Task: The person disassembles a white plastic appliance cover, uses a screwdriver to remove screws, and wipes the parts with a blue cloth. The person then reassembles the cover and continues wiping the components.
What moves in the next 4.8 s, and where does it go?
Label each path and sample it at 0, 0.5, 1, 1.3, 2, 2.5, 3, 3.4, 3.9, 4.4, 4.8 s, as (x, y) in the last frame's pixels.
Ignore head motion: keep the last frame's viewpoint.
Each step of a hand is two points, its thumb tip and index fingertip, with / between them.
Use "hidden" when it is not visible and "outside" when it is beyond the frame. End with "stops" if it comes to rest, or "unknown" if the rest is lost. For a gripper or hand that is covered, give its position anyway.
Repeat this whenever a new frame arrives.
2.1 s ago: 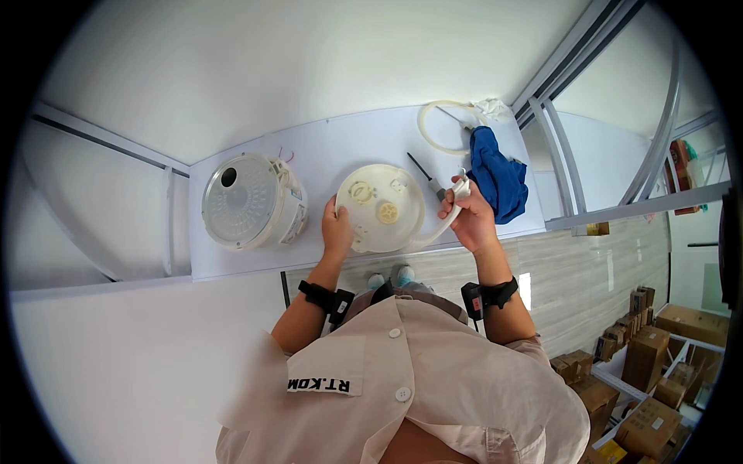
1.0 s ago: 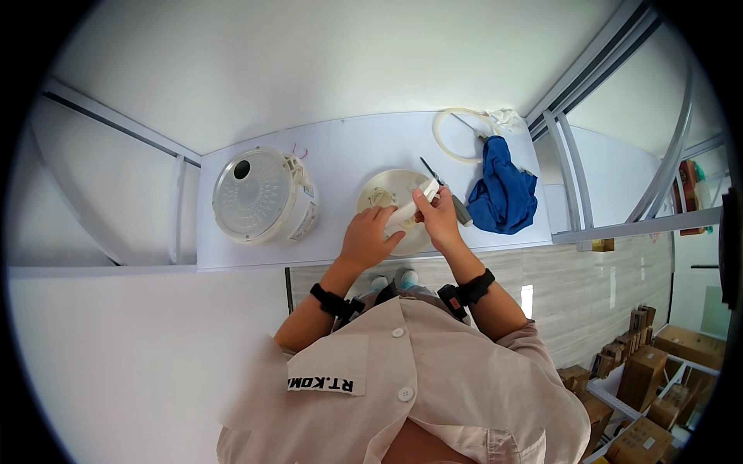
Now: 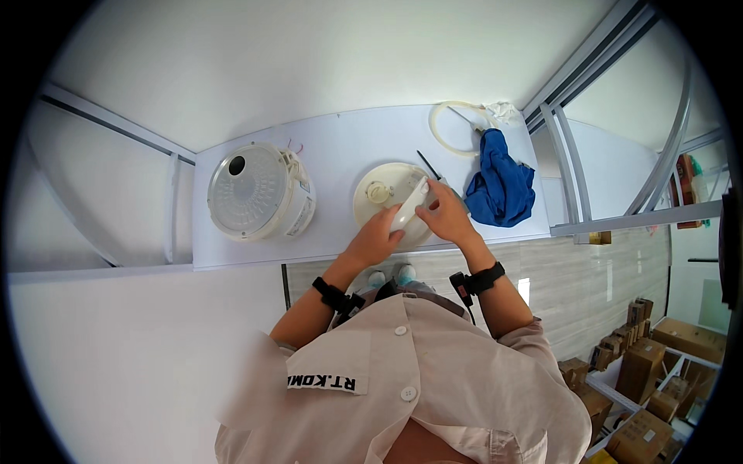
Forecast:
round white plastic lid: (391, 205) (391, 205) (391, 205) (396, 204) (394, 204) (394, 202) (388, 199) (370, 195) (366, 190) (372, 171) (373, 173)
curved white plastic handle: (410, 205) (415, 217) (418, 220) (414, 229) (401, 233) (394, 217) (388, 220) (418, 195) (414, 198) (409, 204) (396, 212)
small round cream valve cap: (403, 207) (403, 207) (403, 207) (403, 207) (404, 207) (403, 199) (397, 197) (428, 177) (423, 177) (424, 180) hidden
left hand: (403, 233)/(399, 204) (404, 240)/(403, 214) (400, 228)/(395, 209) (366, 214)/(359, 203) (363, 214)/(352, 198) (364, 202)/(358, 195) (357, 201)/(348, 186) (348, 214)/(328, 191) (348, 214)/(325, 187) (350, 196)/(330, 163) (351, 200)/(332, 167)
right hand: (418, 211)/(428, 180) (423, 206)/(433, 181) (456, 199)/(462, 185) (459, 207)/(462, 193) (423, 223)/(413, 205) (416, 220)/(408, 197) (414, 206)/(401, 187) (440, 181)/(431, 168) (441, 183)/(429, 169) (431, 192)/(425, 177) (416, 186)/(408, 178)

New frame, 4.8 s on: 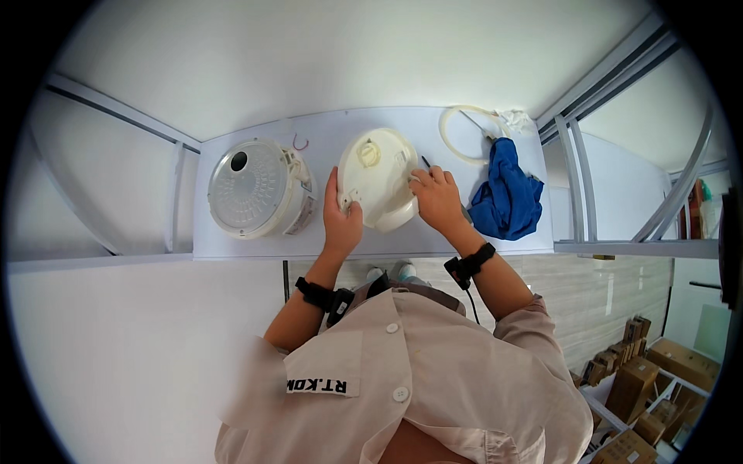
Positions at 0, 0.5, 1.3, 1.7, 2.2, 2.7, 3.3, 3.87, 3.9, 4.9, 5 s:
round white plastic lid: (377, 176) (376, 173) (395, 173) (406, 177) (395, 172) (385, 183) (358, 175) (372, 188) (370, 188) (374, 235) (373, 233)
curved white plastic handle: (398, 216) (392, 213) (397, 206) (395, 213) (397, 210) (420, 189) (446, 166) (440, 175) (439, 174) (448, 179) (448, 179)
left hand: (353, 202)/(336, 167) (355, 204)/(342, 172) (368, 206)/(372, 176) (372, 209)/(384, 182) (365, 210)/(377, 185) (358, 222)/(365, 200) (337, 206)/(315, 181) (345, 214)/(328, 186) (344, 214)/(325, 186) (352, 268)/(366, 260) (346, 261)/(353, 244)
right hand: (421, 191)/(413, 182) (414, 188)/(403, 180) (420, 187)/(410, 176) (412, 190)/(404, 184) (417, 189)/(409, 184) (422, 183)/(417, 175) (455, 186)/(468, 172) (447, 190)/(455, 174) (447, 190)/(455, 172) (405, 210)/(402, 192) (407, 198)/(400, 186)

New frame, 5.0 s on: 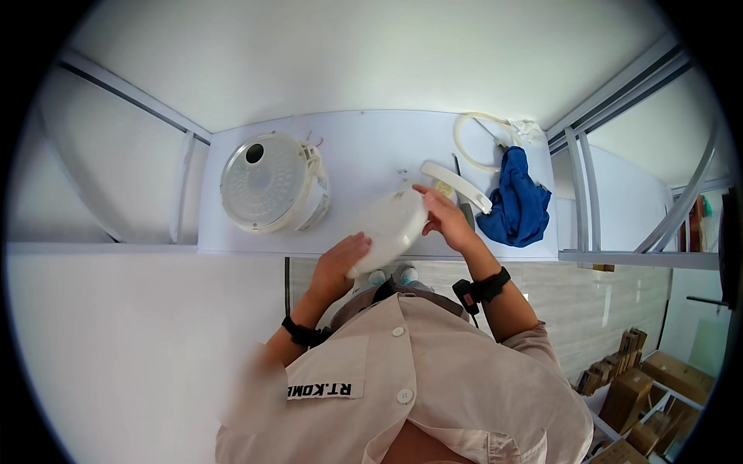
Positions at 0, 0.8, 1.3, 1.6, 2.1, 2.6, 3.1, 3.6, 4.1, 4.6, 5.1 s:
round white plastic lid: (387, 233) (387, 212) (383, 195) (383, 191) (384, 181) (384, 181) (384, 181) (384, 181) (386, 176) (388, 178) (391, 185)
curved white plastic handle: (459, 183) (459, 183) (459, 183) (459, 183) (448, 175) (452, 179) (479, 190) stops
blue cloth: (514, 201) (514, 201) (514, 201) (514, 201) (514, 201) (514, 201) (516, 199) (534, 203) (554, 197) (547, 185) (541, 200)
left hand: (357, 259)/(367, 243) (359, 229)/(347, 212) (363, 222)/(337, 202) (373, 223)/(334, 199) (382, 227)/(345, 198) (365, 233)/(342, 211) (364, 214)/(346, 212) (360, 210)/(347, 211) (362, 204)/(342, 201) (369, 207)/(344, 197) (357, 204)/(340, 191)
right hand: (422, 201)/(414, 188) (427, 214)/(431, 202) (423, 195)/(425, 188) (423, 190)/(427, 187) (457, 181)/(461, 176) (485, 181)/(488, 176) (509, 199)/(523, 187) (559, 203)/(563, 201) (581, 221)/(588, 215) (578, 195)/(586, 190) (578, 213)/(585, 206)

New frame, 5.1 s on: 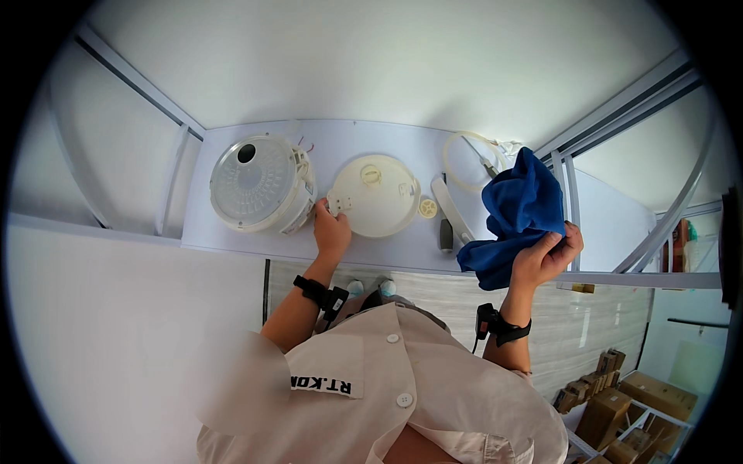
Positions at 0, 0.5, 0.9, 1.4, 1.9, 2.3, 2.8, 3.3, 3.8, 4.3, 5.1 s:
round white plastic lid: (374, 196) (379, 189) (376, 192) (382, 193) (376, 205) (368, 196) (370, 194) (338, 188) (383, 210) (386, 229) (394, 224)
blue cloth: (518, 216) (447, 205) (430, 206) (430, 201) (451, 190) (432, 193) (430, 202) (410, 228) (427, 248) (448, 225) (434, 207)
left hand: (340, 213)/(324, 199) (383, 224)/(390, 216) (377, 239)/(385, 227) (386, 229)/(398, 190) (398, 239)/(401, 191) (397, 232)/(395, 181) (387, 227)/(389, 187) (335, 194)/(370, 198) (374, 206)/(352, 171) (353, 210)/(351, 185) (369, 227)/(373, 174)
right hand: (556, 231)/(563, 224) (448, 219)/(464, 210) (399, 228)/(399, 188) (395, 240)/(381, 212) (401, 206)/(399, 172) (394, 218)/(382, 192) (401, 223)/(401, 200) (391, 238)/(389, 219) (427, 203)/(430, 188) (443, 212)/(449, 195) (400, 233)/(393, 212)

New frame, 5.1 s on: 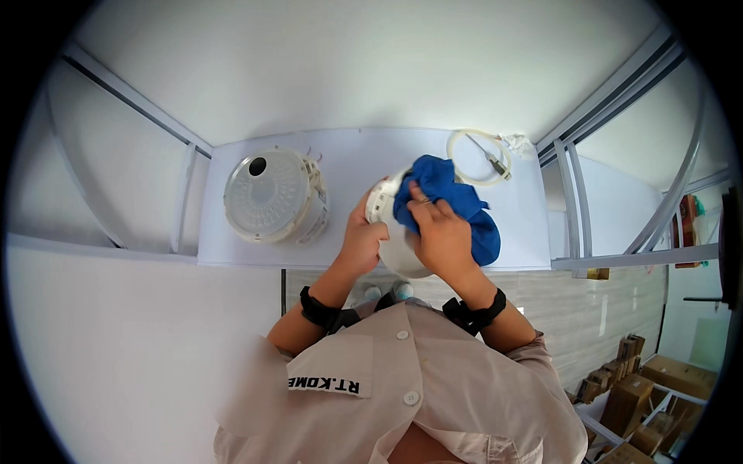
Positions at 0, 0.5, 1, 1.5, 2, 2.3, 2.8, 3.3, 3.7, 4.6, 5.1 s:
round white plastic lid: (409, 224) (414, 204) (425, 207) (423, 215) (419, 219) (427, 223) (389, 230) (389, 222) (394, 212) stops
curved white plastic handle: (487, 231) (487, 231) (487, 231) (487, 231) (487, 231) (487, 231) (487, 231) (487, 231) (460, 195) (510, 168) (602, 159)
blue cloth: (447, 203) (455, 206) (452, 216) (443, 223) (442, 228) (442, 238) (524, 228) (508, 228) (500, 232) (512, 231) (553, 209)
left hand: (385, 230)/(384, 178) (376, 226)/(376, 174) (379, 229)/(381, 174) (379, 236)/(389, 179) (377, 234)/(389, 178) (383, 238)/(398, 187) (348, 238)/(349, 200) (351, 237)/(352, 211) (356, 226)/(356, 206) (359, 221)/(343, 210) (365, 229)/(334, 210)
right hand: (415, 233)/(407, 213) (438, 226)/(438, 206) (448, 209)/(460, 199) (430, 210)/(440, 195) (433, 220)/(441, 206) (433, 218)/(442, 206) (544, 202)/(553, 193) (494, 227)/(500, 212) (467, 236)/(484, 200) (507, 216)/(523, 189) (566, 193)/(598, 184)

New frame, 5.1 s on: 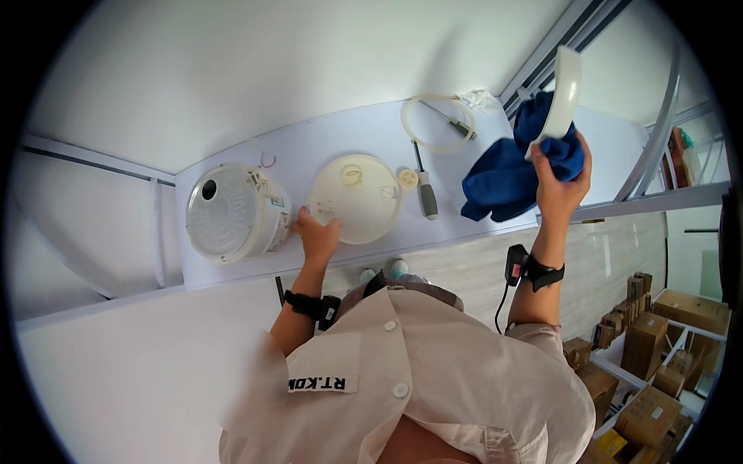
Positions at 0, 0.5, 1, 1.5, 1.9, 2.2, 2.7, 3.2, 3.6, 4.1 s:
curved white plastic handle: (562, 102) (547, 84) (329, 176) (303, 193) (296, 186) (293, 214) (342, 257) (321, 245) (324, 236) (319, 185)
blue cloth: (522, 165) (518, 156) (400, 212) (364, 222) (360, 230) (378, 239) (378, 214) (408, 211) (397, 236) (360, 214)
left hand: (334, 222)/(300, 209) (336, 214)/(319, 195) (365, 187)/(376, 181) (316, 178)/(333, 178) (311, 177)/(332, 175) (310, 182)/(335, 183) (360, 225)/(372, 231) (346, 242)/(338, 224) (369, 237)/(352, 218) (342, 214)/(353, 181)
right hand: (533, 145)/(570, 129) (517, 154)/(557, 124) (385, 227)/(381, 182) (389, 245)/(365, 223) (372, 257)/(356, 236) (394, 242)/(390, 217) (377, 218)/(388, 198) (449, 203)/(446, 182) (413, 216)/(413, 199) (356, 234)/(351, 201)

